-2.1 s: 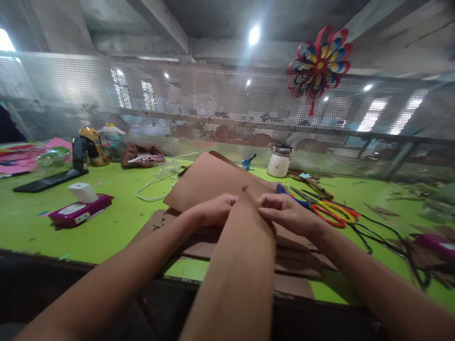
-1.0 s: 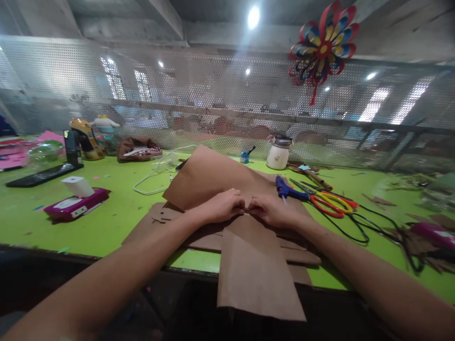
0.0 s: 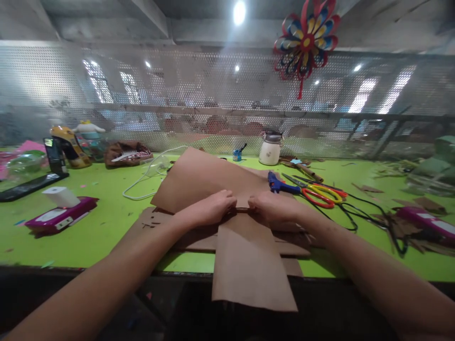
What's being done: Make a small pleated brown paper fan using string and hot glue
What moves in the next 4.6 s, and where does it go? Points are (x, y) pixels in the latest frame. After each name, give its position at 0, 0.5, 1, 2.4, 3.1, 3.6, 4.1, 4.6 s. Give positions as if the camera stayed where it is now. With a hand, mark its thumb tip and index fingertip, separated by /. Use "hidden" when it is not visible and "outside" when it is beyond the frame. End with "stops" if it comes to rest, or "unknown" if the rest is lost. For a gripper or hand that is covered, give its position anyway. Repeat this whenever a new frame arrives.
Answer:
brown paper strip: (250, 261) (254, 261) (251, 266) (240, 257) (245, 262) (251, 258) (247, 267) (244, 250)
right hand: (255, 214)/(256, 214) (256, 212)/(255, 215) (251, 208)/(249, 211) (241, 202)/(251, 209) (241, 208)/(238, 211) (246, 204)/(253, 212) (241, 209)/(239, 215) (245, 203)/(252, 210)

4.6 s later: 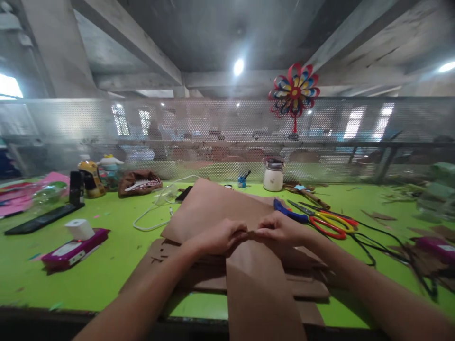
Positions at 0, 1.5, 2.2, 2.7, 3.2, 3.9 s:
brown paper strip: (259, 289) (251, 272) (206, 260) (238, 284) (248, 291) (252, 289)
left hand: (249, 235)/(245, 241) (240, 227)/(238, 234) unknown
right hand: (257, 234)/(264, 241) (276, 214)/(258, 208) (257, 227)/(254, 229) (248, 238)/(250, 246) (251, 242)/(249, 245) (252, 243)/(248, 245)

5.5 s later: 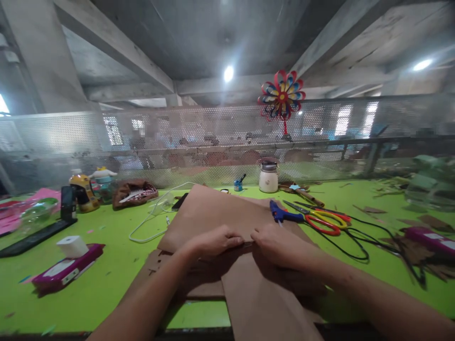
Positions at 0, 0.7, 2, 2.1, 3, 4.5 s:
brown paper strip: (263, 298) (254, 295) (260, 298) (264, 297) (272, 281) (268, 265)
left hand: (245, 244)/(239, 255) (250, 245)/(251, 251) unknown
right hand: (262, 243)/(260, 247) (251, 245)/(254, 252) (253, 243)/(259, 252) (253, 242)/(261, 250) (258, 228)/(264, 237) (263, 214)/(265, 219)

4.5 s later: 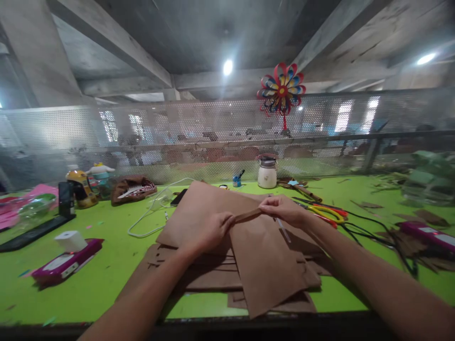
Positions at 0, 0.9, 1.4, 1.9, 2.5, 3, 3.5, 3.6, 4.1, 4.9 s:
brown paper strip: (264, 258) (219, 264) (236, 288) (240, 288) (244, 290) (245, 288) (245, 288) (245, 289) (248, 284) (243, 286)
right hand: (260, 209)/(262, 214) (251, 222)/(249, 227) (242, 236)/(238, 240) (245, 240)/(245, 242) (249, 241)/(249, 248) (248, 242)/(243, 241) (254, 244)/(250, 244) (255, 245)/(251, 244) (259, 246)/(251, 244) (257, 244)/(255, 244)

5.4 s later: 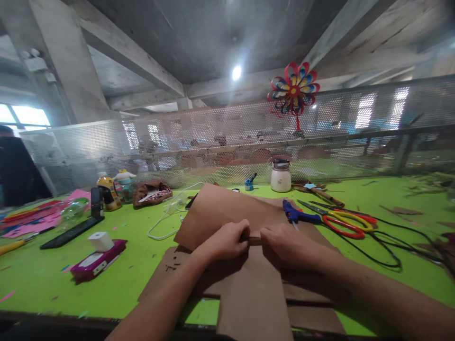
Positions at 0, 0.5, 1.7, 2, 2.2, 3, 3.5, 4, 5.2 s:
brown paper strip: (254, 292) (255, 297) (267, 297) (267, 297) (269, 295) (273, 284) (272, 288) (275, 288) (277, 275)
left hand: (247, 243)/(250, 238) (253, 245)/(254, 249) (262, 246)/(262, 251) (262, 246)/(261, 250) (260, 245)/(257, 251) (255, 240)/(249, 248) (255, 242)/(248, 249) (261, 246)/(257, 251) (253, 232)/(254, 241)
right hand: (271, 243)/(269, 246) (265, 244)/(265, 247) (263, 245)/(277, 252) (264, 244)/(277, 252) (263, 242)/(275, 250) (271, 235)/(278, 240) (273, 239)/(279, 243) (264, 245)/(267, 251) (274, 237)/(259, 218)

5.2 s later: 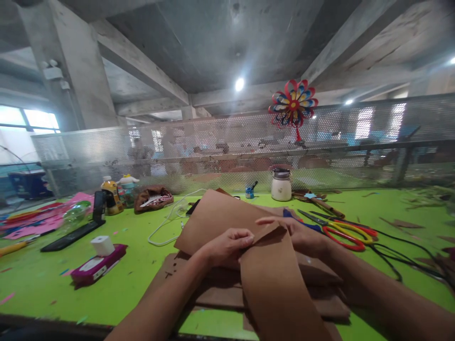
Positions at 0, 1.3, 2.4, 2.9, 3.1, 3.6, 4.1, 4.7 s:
brown paper strip: (277, 284) (262, 298) (264, 291) (270, 296) (275, 296) (265, 291) (264, 296) (254, 297)
left hand: (254, 240)/(255, 249) (258, 253)/(255, 255) (260, 255)/(256, 261) (258, 257)/(254, 260) (257, 256)/(253, 260) (255, 252)/(256, 253) (252, 252)/(252, 257) (252, 241)/(245, 253)
right hand: (275, 246)/(260, 226) (259, 253)/(261, 256) (267, 257)/(265, 258) (280, 260)/(277, 262) (282, 255)/(276, 260) (272, 255)/(268, 260) (277, 266)/(267, 260) (268, 249)/(266, 251)

